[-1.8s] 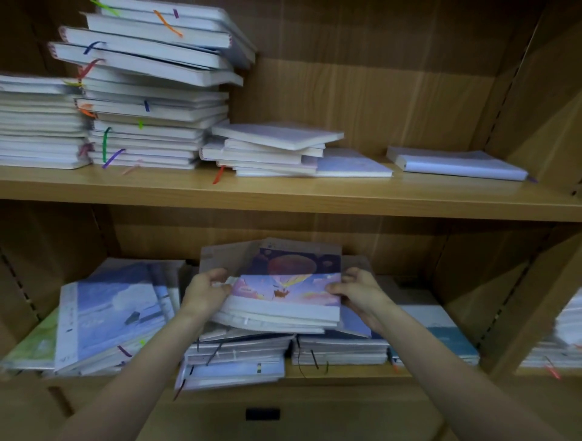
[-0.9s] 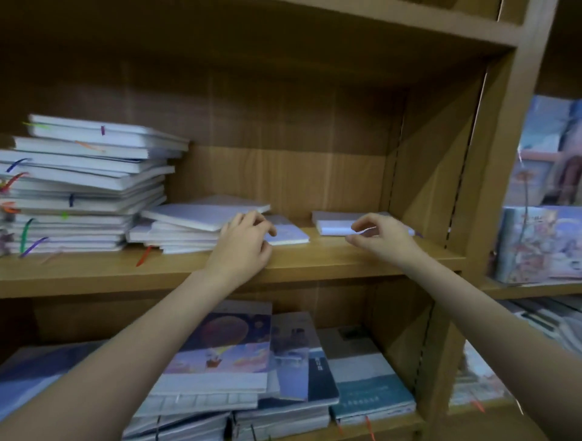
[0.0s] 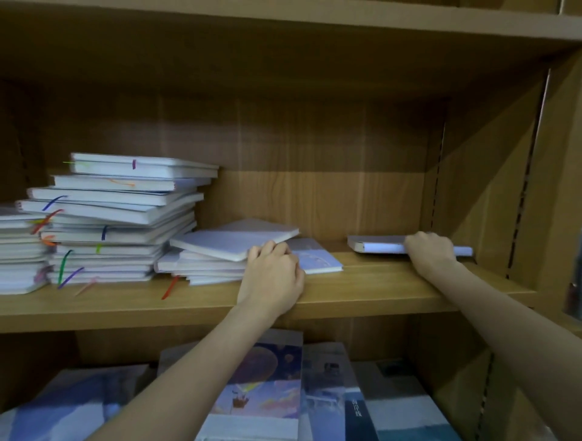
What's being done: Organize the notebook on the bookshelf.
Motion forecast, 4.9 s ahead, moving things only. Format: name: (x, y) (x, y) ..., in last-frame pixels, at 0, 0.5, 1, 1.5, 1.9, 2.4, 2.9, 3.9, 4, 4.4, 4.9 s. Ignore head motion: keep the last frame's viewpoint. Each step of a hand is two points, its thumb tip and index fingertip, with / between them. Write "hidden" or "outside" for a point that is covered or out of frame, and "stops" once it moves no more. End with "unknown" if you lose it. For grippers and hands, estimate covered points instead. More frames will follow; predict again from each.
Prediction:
lavender notebook with purple ribbon: (405, 246) (347, 210) (293, 230) (252, 318) (268, 272) (319, 194) (383, 248) (426, 253) stops
blue Ferris wheel notebook: (314, 257) (314, 257) (314, 257) (314, 257) (314, 257) (314, 257) (314, 257) (314, 257) (314, 257) (298, 258) (292, 261)
small stack of pale notebooks with red ribbon: (223, 252) (223, 252) (223, 252) (223, 252) (223, 252) (223, 252) (237, 246) (229, 247) (225, 247) (221, 247) (221, 245)
left hand: (300, 257)/(298, 256) (310, 244)/(300, 210) (213, 243)/(198, 234) (121, 230)/(135, 211) (176, 252)/(179, 193) (224, 254)/(231, 202) (266, 242)/(257, 231) (278, 272)/(285, 245) (275, 277)/(278, 244) (269, 274)/(269, 243) (265, 265)/(260, 244)
right hand: (414, 243)/(409, 243) (373, 205)/(338, 179) (391, 167)/(353, 204) (280, 306)/(255, 318) (293, 256)/(301, 229) (350, 189)/(361, 174) (399, 224)/(405, 224) (329, 243)/(338, 236) (313, 238)/(323, 235) (315, 245)/(319, 244) (321, 239)/(331, 231)

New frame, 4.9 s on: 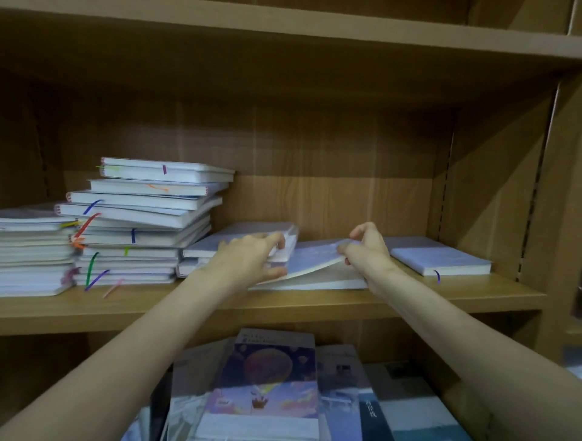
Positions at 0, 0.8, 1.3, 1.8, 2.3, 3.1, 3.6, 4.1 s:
hot-air balloon notebook bundle: (266, 384) (266, 384) (266, 384) (266, 384) (266, 384) (254, 380) (233, 383) (237, 384)
blue Ferris wheel notebook: (314, 264) (347, 292) (358, 264) (489, 286) outside (388, 404) (348, 407) (333, 388)
left hand: (288, 267)/(281, 247) (278, 272)/(296, 276) (288, 278)/(290, 266) (321, 266)/(327, 252) outside (316, 407)/(297, 356) (278, 413)/(281, 367) (269, 387)/(280, 366)
right hand: (339, 242)/(349, 235) (412, 274)/(429, 270) (367, 257)/(382, 243) (535, 221)/(528, 216) (508, 434)/(505, 414) (409, 377)/(407, 366) (366, 390)/(369, 381) (364, 376)/(358, 354)

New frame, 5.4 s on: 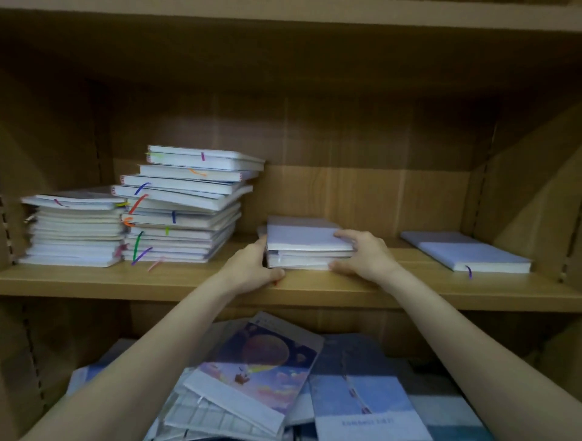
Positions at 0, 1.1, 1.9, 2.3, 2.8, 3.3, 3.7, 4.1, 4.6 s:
small stack of pale notebooks with red ribbon: (307, 244) (399, 248) stops
stack of notebooks with green, pink, blue and red ribbons: (191, 180) (195, 182) (252, 189) (311, 247) (282, 250) (280, 249) (284, 250) (286, 250) (285, 261)
lavender notebook with orange ribbon: (195, 172) (195, 172) (251, 183) (313, 241) (289, 252) (285, 251) (340, 215) (325, 126) (292, 233)
left hand: (285, 270)/(280, 231) (155, 179)/(135, 158) (216, 204)/(210, 175) (289, 280)/(280, 255) (267, 279)/(260, 251) (254, 251)/(238, 219) (261, 219)/(256, 217) (259, 238)/(259, 229) (258, 284)/(244, 234)
right hand: (326, 263)/(333, 229) (259, 157)/(258, 181) (284, 144)/(274, 150) (328, 216)/(321, 221) (305, 222)/(305, 223) (297, 240)/(318, 228) (367, 171)/(373, 157) (329, 130)/(325, 112) (298, 257)/(301, 229)

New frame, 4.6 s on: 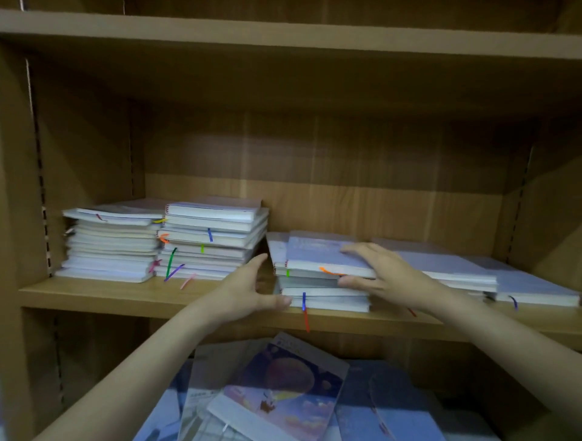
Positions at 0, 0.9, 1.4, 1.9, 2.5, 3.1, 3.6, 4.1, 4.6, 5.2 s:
hot-air balloon notebook bundle: (280, 389) (280, 389) (280, 389) (280, 389) (280, 389) (280, 389) (306, 402) (379, 400) (383, 408) (383, 408)
stack of notebooks with green, pink, blue and red ribbons: (320, 284) (323, 280) (322, 278) (324, 265) stops
street-scene notebook: (214, 373) (214, 373) (214, 373) (214, 373) (214, 373) (214, 373) (214, 373) (241, 407) (242, 389) (222, 417)
blue cloud-cover notebook bundle: (166, 414) (166, 414) (166, 414) (166, 414) (166, 414) (166, 414) (166, 414) (166, 414) (166, 414) (122, 440)
left hand: (296, 308)/(276, 254) (298, 301)/(293, 262) (300, 302)/(291, 257) (309, 288)/(297, 250) (305, 261)/(304, 256) (247, 402)/(243, 372) outside/(252, 407) outside/(252, 399) (241, 398)/(227, 403) (201, 432)/(186, 406)
right hand: (337, 280)/(334, 250) (330, 307)/(337, 243) (335, 304)/(334, 245) (335, 286)/(353, 240) (351, 256)/(351, 247) (335, 400)/(327, 384) (321, 413)/(337, 410) (412, 403)/(425, 392) (314, 429)/(318, 404) (265, 402)/(280, 414)

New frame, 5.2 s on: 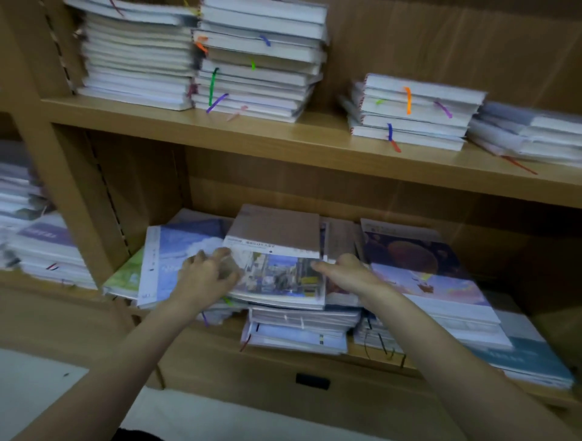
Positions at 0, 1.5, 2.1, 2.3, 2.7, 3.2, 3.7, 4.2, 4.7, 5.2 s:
street-scene notebook: (276, 256) (313, 235) stops
blue cloud-cover notebook bundle: (182, 259) (159, 264) (273, 251) (273, 254) (264, 300) (545, 10) (504, 2) (453, 38) (442, 43) (484, 44)
pale grey notebook: hidden (202, 226) (201, 260) (198, 267) (104, 327) (359, 3) (439, 30) (438, 30) (482, 23) outside
left hand: (250, 271)/(232, 251) (122, 263)/(135, 271) (202, 263)/(203, 268) (196, 261)/(195, 263) (95, 306)/(155, 271) (310, 20)/(320, 33) (363, 31)/(369, 40) (412, 46)/(377, 28) (375, 54)/(374, 37) (425, 40)/(445, 35)
right hand: (311, 255)/(322, 268) (170, 272)/(197, 267) (282, 244)/(300, 245) (293, 258)/(286, 255) (312, 309)/(285, 261) (550, 58)/(529, 65) (536, 9)/(523, 16) (486, 33)/(475, 62) (475, 63)/(474, 54) (562, 66)/(551, 76)

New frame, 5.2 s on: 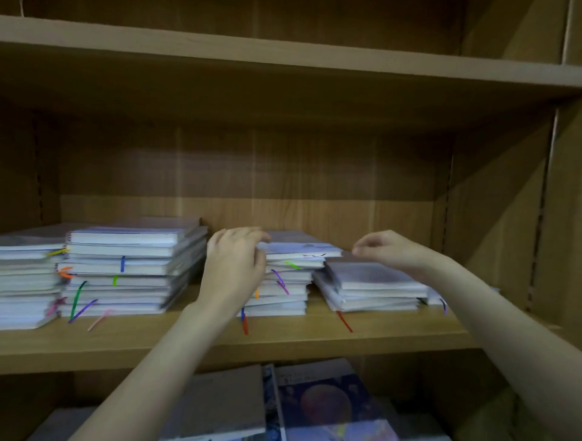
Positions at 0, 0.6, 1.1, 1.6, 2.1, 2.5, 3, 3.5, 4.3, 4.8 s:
lavender notebook with purple ribbon: (438, 296) (438, 296) (438, 296) (445, 279) (438, 287) (466, 292) stops
small stack of pale notebooks with red ribbon: (371, 285) (369, 281) (357, 282) (361, 288) stops
blue cloud-cover notebook bundle: (293, 246) (288, 246) (280, 246) (284, 247) (284, 247) (284, 247) (278, 249) (290, 250) (309, 194) (389, 193)
pale grey notebook: (291, 264) (291, 264) (291, 264) (291, 264) (291, 264) (291, 264) (276, 266) (269, 266) (283, 222) (390, 194)
left hand: (252, 248)/(268, 241) (275, 287)/(264, 267) (276, 268)/(266, 259) (324, 320)/(333, 287) (330, 295)/(331, 269) (248, 253)/(253, 235) (224, 229)/(248, 244) (228, 248)/(242, 251) (294, 223)/(298, 222) (348, 208)/(330, 167)
right hand: (349, 249)/(351, 250) (382, 272)/(393, 257) (369, 271)/(379, 265) (420, 297)/(432, 281) (416, 292)/(415, 274) (320, 256)/(318, 257) (308, 250)/(314, 253) (320, 252)/(322, 256) (348, 198)/(348, 180) (403, 239)/(402, 214)

